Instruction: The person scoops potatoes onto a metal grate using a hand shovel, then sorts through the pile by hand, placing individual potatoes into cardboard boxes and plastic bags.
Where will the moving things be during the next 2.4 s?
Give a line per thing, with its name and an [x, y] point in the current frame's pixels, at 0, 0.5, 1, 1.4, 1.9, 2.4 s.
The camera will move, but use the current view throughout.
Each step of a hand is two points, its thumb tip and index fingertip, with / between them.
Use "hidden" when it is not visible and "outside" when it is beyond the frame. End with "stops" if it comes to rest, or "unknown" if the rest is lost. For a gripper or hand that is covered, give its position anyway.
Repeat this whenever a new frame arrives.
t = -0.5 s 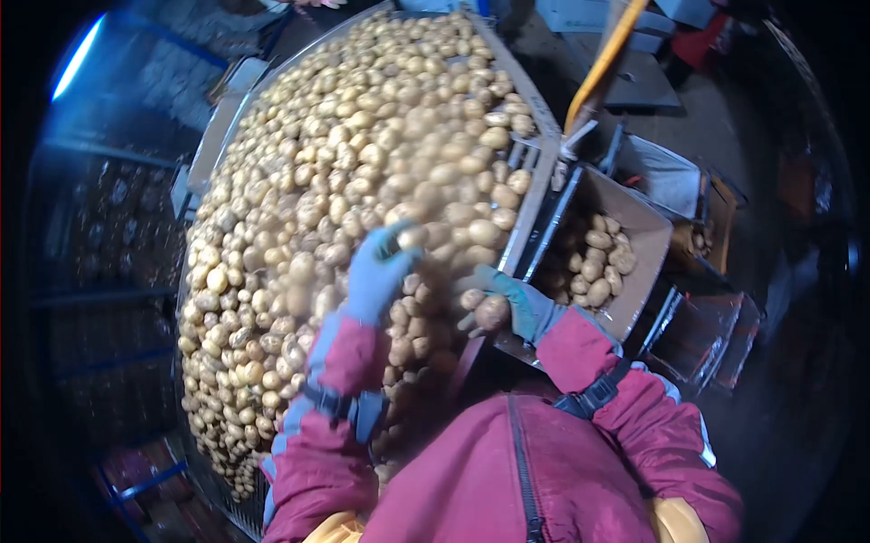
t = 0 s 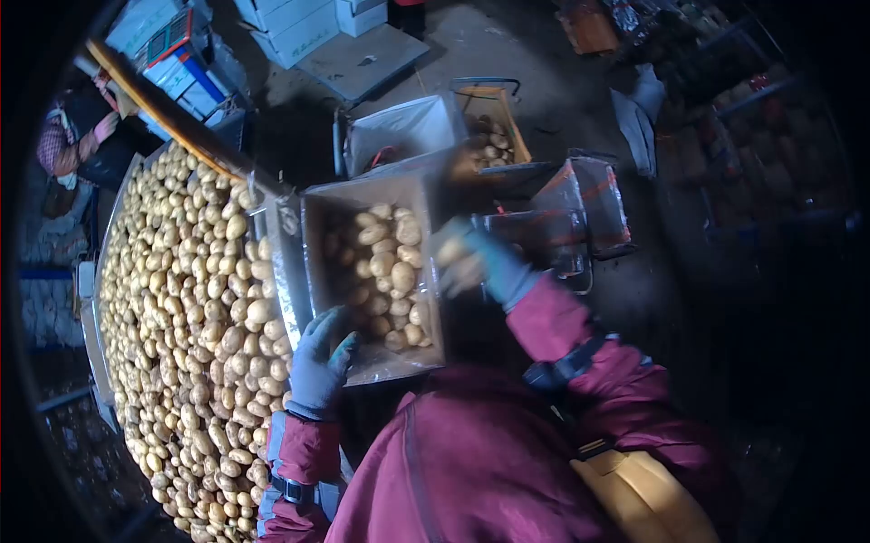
left hand: [353, 339]/[343, 311] [357, 344]/[349, 323] [218, 426]/[183, 425] [185, 371]/[168, 371] [137, 351]/[127, 350] [130, 425]/[129, 440]
right hand: [456, 221]/[434, 250] [580, 168]/[567, 173] [276, 271]/[271, 270] [250, 279]/[240, 256] [243, 283]/[228, 260] [246, 280]/[228, 260]

